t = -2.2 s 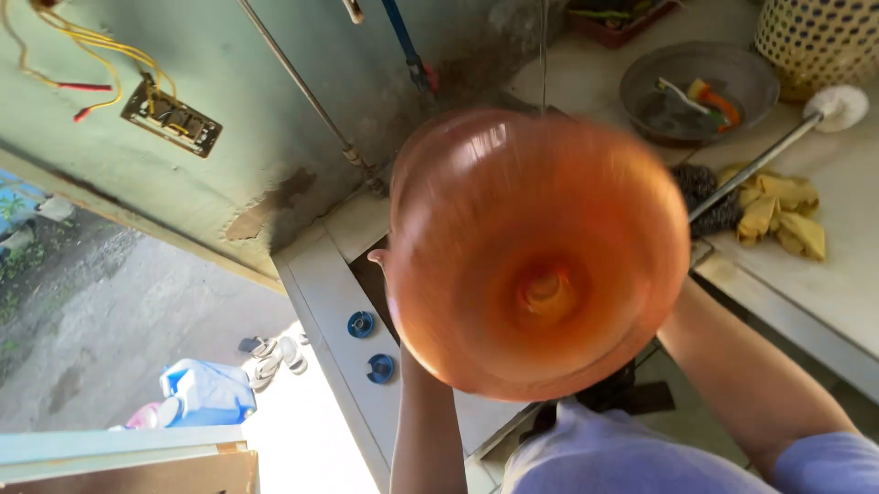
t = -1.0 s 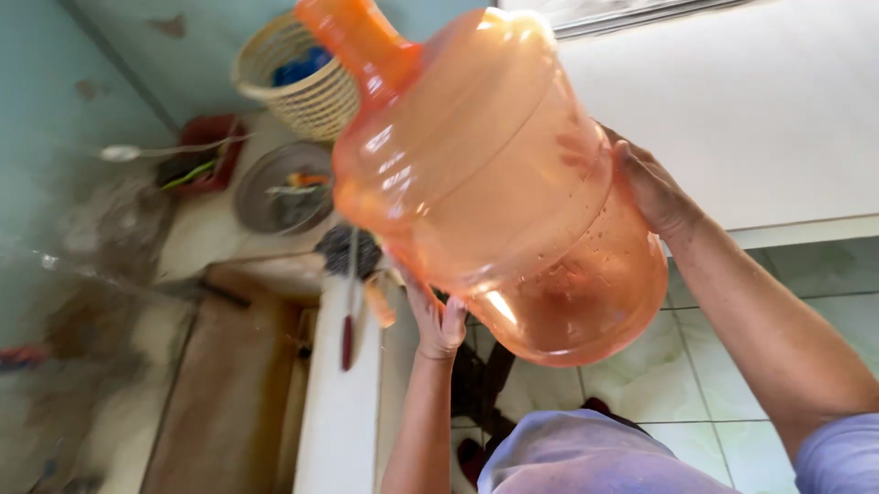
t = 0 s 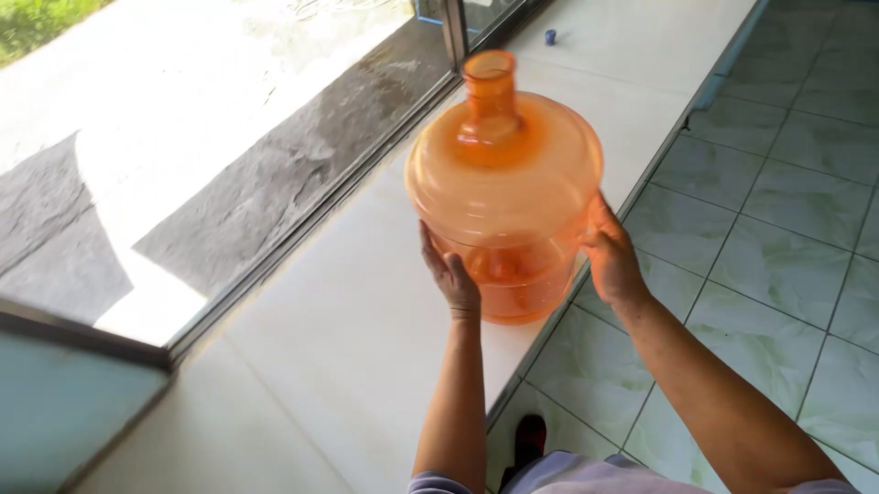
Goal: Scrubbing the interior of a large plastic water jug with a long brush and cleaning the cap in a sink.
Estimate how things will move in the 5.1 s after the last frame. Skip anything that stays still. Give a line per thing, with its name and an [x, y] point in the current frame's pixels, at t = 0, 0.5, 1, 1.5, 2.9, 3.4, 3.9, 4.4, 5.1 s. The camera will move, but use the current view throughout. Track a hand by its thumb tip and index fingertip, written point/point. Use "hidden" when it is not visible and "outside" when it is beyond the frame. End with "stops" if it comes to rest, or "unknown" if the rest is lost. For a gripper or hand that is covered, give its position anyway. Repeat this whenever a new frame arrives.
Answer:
large orange plastic water jug: [505, 199] [614, 70] outside outside outside hidden hidden hidden hidden
left hand: [450, 253]/[422, 225] [563, 114]/[531, 99] [607, 31]/[571, 31] outside outside [721, 81]/[683, 109] [777, 266]/[794, 312] outside outside
right hand: [580, 235]/[592, 174] [655, 78]/[721, 32] outside outside outside [732, 73]/[664, 86] [763, 252]/[709, 302] outside unknown

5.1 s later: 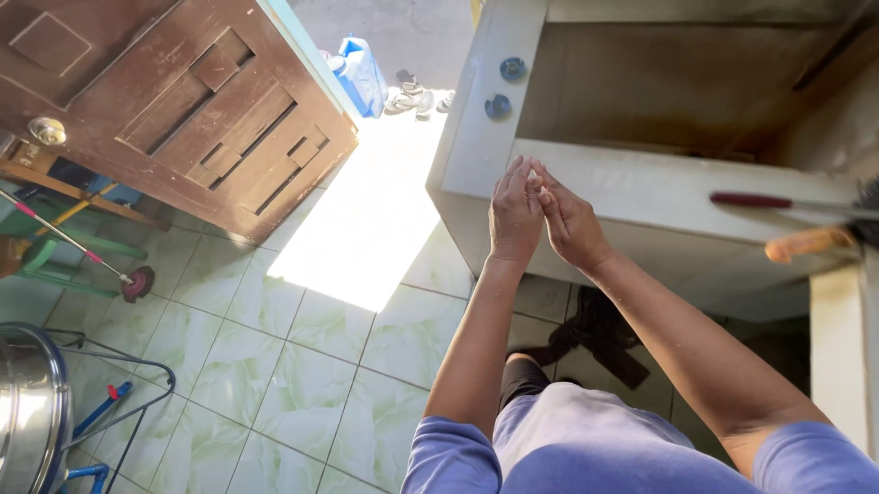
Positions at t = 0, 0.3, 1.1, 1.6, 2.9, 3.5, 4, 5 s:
blue jug cap: [497, 107] [497, 107] [785, 119] outside [799, 88] [690, 97] [693, 75] [716, 79]
small orange scrub brush: outside outside outside outside [866, 76] [756, 63] [748, 75] [766, 54]
left hand: [532, 182]/[528, 160] [519, 134]/[514, 103] [763, 65]/[766, 67] outside [775, 75]/[826, 78] [666, 81]/[706, 87] [690, 49]/[693, 77] [701, 63]/[721, 79]
right hand: [542, 196]/[538, 164] [524, 125]/[523, 101] [780, 54]/[796, 32] outside [853, 94]/[862, 75] [750, 76]/[755, 61] [743, 87]/[750, 72] [760, 69]/[773, 58]

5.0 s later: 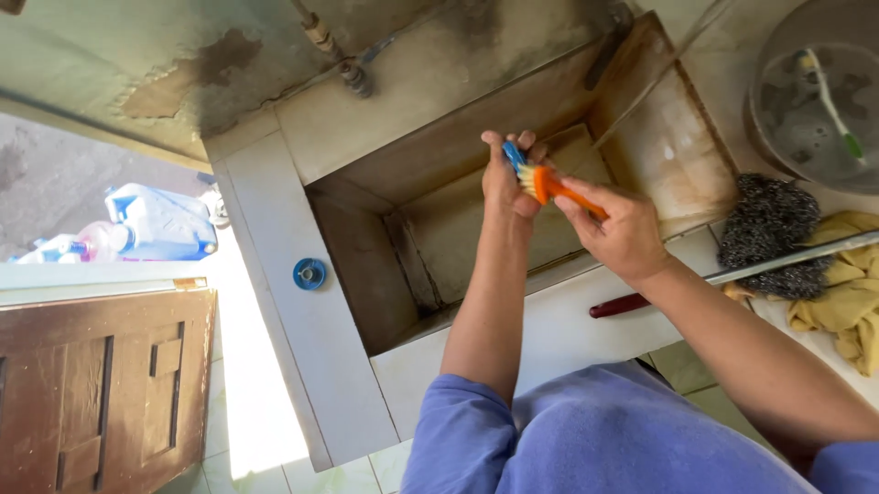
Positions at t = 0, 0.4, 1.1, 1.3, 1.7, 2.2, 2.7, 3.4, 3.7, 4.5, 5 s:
blue jug cap: [515, 158] [527, 186] [527, 183] [531, 185] [528, 182] [534, 175] [502, 163] [508, 170] [545, 183] [556, 172] [542, 150]
small orange scrub brush: [559, 191] [593, 224] [592, 202] [591, 202] [583, 232] [594, 209] [580, 224] [576, 232] [562, 189] [616, 173] [570, 205]
left hand: [489, 137]/[519, 147] [507, 150]/[536, 168] [524, 167]/[520, 142] [525, 168]/[524, 146] [525, 164]/[525, 141] [514, 146]/[528, 131] [499, 156]/[500, 155] [496, 162]/[509, 159] [524, 164]/[530, 156] [572, 179]/[574, 123] [495, 149]/[558, 138]
right hand: [561, 201]/[565, 176] [588, 222]/[589, 195] [576, 206]/[578, 181] [577, 210]/[581, 186] [578, 215]/[582, 188] [584, 208]/[587, 178] [578, 219]/[579, 190] [575, 217]/[577, 187] [564, 191]/[566, 159] [606, 182]/[609, 150] [582, 198]/[580, 166]

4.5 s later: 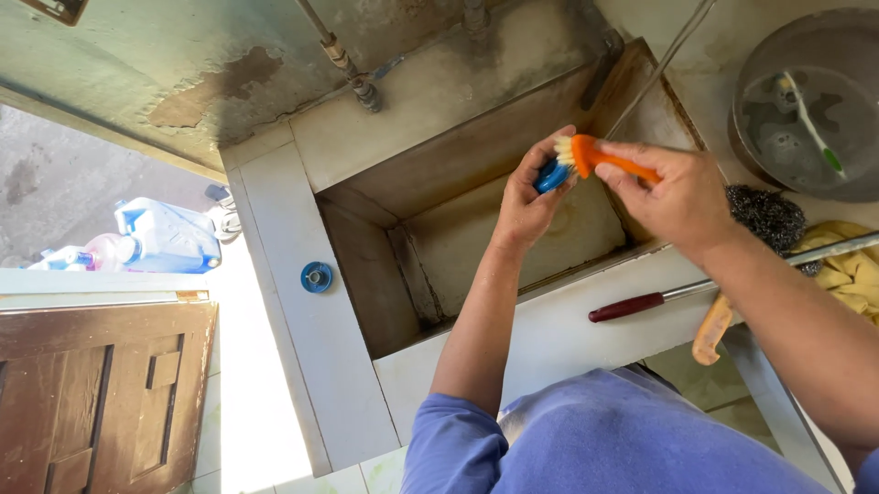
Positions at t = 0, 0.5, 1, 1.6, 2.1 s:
blue jug cap: [552, 176] [539, 155] [538, 164] [537, 175] hidden
small orange scrub brush: [602, 159] [564, 185] [546, 170] [549, 118] [526, 189]
left hand: [567, 182]/[567, 129] [495, 153]/[553, 145] [462, 166]/[520, 139] [494, 163]/[554, 163] [479, 157]/[511, 174]
right hand: [597, 179]/[599, 149] [575, 193]/[573, 164] [556, 185]/[551, 156] [545, 138]/[547, 111] [538, 200]/[530, 171]

